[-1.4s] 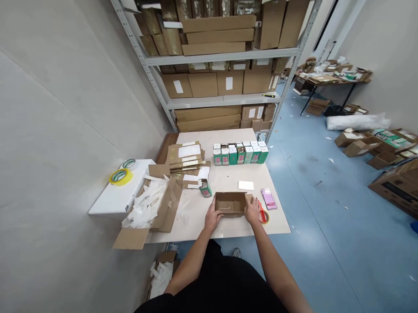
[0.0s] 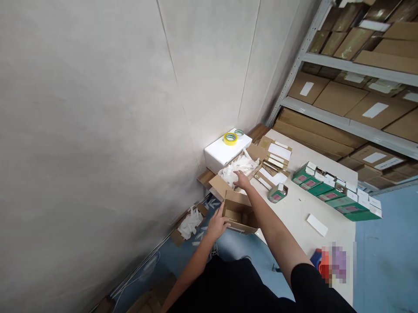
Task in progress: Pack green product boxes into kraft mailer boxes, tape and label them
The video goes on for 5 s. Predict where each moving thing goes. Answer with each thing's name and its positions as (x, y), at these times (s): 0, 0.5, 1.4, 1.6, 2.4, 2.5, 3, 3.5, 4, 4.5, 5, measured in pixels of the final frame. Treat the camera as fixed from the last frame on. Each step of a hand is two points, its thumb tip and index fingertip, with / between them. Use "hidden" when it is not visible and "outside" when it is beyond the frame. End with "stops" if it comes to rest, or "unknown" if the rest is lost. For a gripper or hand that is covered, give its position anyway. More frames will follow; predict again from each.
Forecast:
kraft mailer box: (239, 213) (236, 214) (302, 219) (322, 227) (311, 218) (313, 214) (304, 209) (304, 209) (304, 209) (304, 209) (314, 221)
green product box: (278, 193) (278, 193) (278, 193) (278, 193) (278, 193) (278, 193) (274, 189) (269, 187) (272, 181) (295, 210) (294, 224)
wad of white packing paper: (231, 177) (233, 175) (311, 216) (312, 223) (299, 219) (297, 214) (297, 214) (297, 214) (297, 214) (297, 214) hidden
left hand: (228, 224)/(229, 223) (229, 225)/(229, 226) (274, 222)/(273, 222) (285, 225)/(285, 224) (280, 216)/(282, 214) (278, 205)/(282, 202) (275, 185)/(272, 178) (269, 184)/(266, 176) (267, 175)/(263, 166) (286, 197)/(286, 191) (291, 213)/(290, 202)
right hand: (235, 183)/(233, 172) (235, 177)/(233, 175) (304, 214)/(297, 210) (301, 224)/(301, 218) (301, 222)/(300, 217) (299, 213)/(300, 207) (275, 193)/(277, 188) (267, 193)/(267, 187) (282, 188)/(282, 189) (314, 222)/(310, 220) (319, 234)/(321, 235)

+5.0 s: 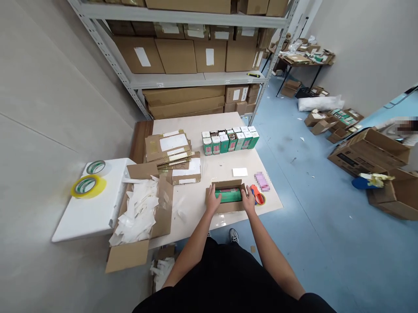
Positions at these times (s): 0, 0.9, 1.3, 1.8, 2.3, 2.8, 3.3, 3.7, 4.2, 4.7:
kraft mailer box: (229, 197) (229, 209) (198, 235) (177, 240) (172, 243) (176, 243) (189, 230) (215, 211) (232, 204) (233, 206)
green product box: (229, 197) (225, 211) (200, 231) (186, 231) (184, 232) (186, 233) (193, 225) (212, 211) (230, 205) (229, 203)
white packing paper strips: hidden hidden hidden hidden (159, 190) (158, 186) (167, 193) (213, 195) (230, 198) (230, 198)
left hand: (220, 193)/(215, 184) (221, 219)/(220, 218) (199, 243)/(200, 241) (187, 243)/(189, 241) (183, 243)/(187, 241) (185, 244)/(187, 241) (192, 238)/(194, 236) (212, 221)/(213, 219) (223, 213)/(219, 205) unknown
right hand: (243, 190)/(246, 186) (231, 196)/(227, 190) (193, 212)/(188, 205) (156, 202)/(160, 192) (157, 197)/(160, 195) (164, 192)/(163, 192) (174, 194)/(168, 189) (217, 195)/(214, 196) (242, 199)/(239, 191) (244, 202)/(244, 192)

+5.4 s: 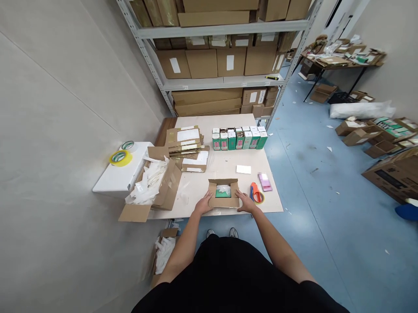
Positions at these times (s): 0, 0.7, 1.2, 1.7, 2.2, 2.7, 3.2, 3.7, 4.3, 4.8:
orange and blue tape dispenser: (256, 193) (256, 193) (256, 193) (255, 191) (254, 191) (230, 189) (230, 190) (227, 189) stops
left hand: (213, 209)/(213, 193) (211, 194)/(213, 182) (216, 200)/(217, 191) (214, 196)/(217, 190) (213, 197)/(217, 190) (216, 199)/(218, 192) (223, 181)/(225, 178) (225, 181)/(227, 183) (207, 182)/(209, 183) (202, 187)/(204, 189)
right hand: (237, 212)/(234, 193) (237, 193)/(242, 189) (244, 192)/(247, 188) (248, 198)/(251, 194) (251, 196)/(252, 194) (229, 195)/(230, 193) (228, 197)/(229, 193) (226, 196)/(228, 193) (225, 189)/(231, 192) (223, 189)/(230, 191)

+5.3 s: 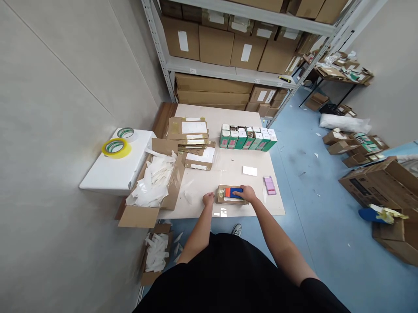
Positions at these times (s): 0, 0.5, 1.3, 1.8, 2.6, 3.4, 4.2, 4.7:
kraft mailer box: (231, 197) (231, 197) (234, 195) (235, 193) (233, 193) (212, 194) (233, 191) (229, 191)
orange and blue tape dispenser: (234, 193) (233, 193) (239, 190) (261, 194) (258, 197) (217, 188) (251, 191) (253, 195)
right hand: (233, 192)/(239, 193) (233, 191)/(238, 192) (238, 191)/(243, 190) (260, 194)/(265, 194) (258, 196)/(262, 199) (216, 187)/(223, 189) (250, 190)/(258, 191) (252, 194)/(259, 197)

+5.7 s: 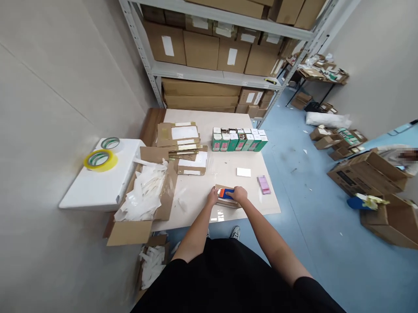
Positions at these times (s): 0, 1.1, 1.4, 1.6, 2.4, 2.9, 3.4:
kraft mailer box: hidden (231, 197) (231, 197) (230, 197) (212, 192) (213, 194) (215, 192)
orange and blue tape dispenser: (228, 194) (256, 201) (256, 203) (255, 202) (217, 185) (212, 186) (235, 187)
right hand: (225, 193)/(233, 193) (255, 199)/(262, 202) (256, 200)/(262, 203) (255, 200)/(261, 203) (216, 184)/(224, 187) (209, 186)/(218, 184) (233, 187)/(241, 187)

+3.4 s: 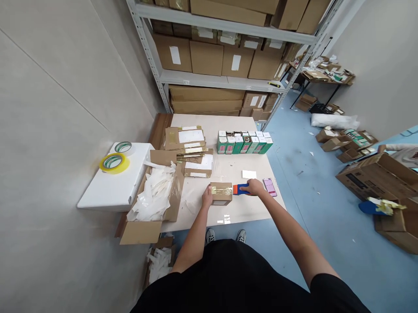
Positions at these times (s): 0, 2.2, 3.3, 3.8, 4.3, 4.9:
kraft mailer box: (221, 194) (224, 191) (232, 174) (227, 179) stops
orange and blue tape dispenser: (242, 189) (255, 201) stops
white label sheet: (249, 173) (249, 173) (249, 173) (249, 173) (251, 170) (260, 167)
left hand: (209, 187)/(210, 184) (218, 185)/(217, 183) (240, 183)/(237, 176) (233, 191)/(233, 183) (232, 190)/(232, 184) (255, 167)/(253, 164)
right hand: (240, 189)/(248, 188) (236, 186)/(232, 186) (259, 172)/(259, 169) (250, 175)/(255, 175) (257, 172)/(258, 173) (266, 170)/(266, 175)

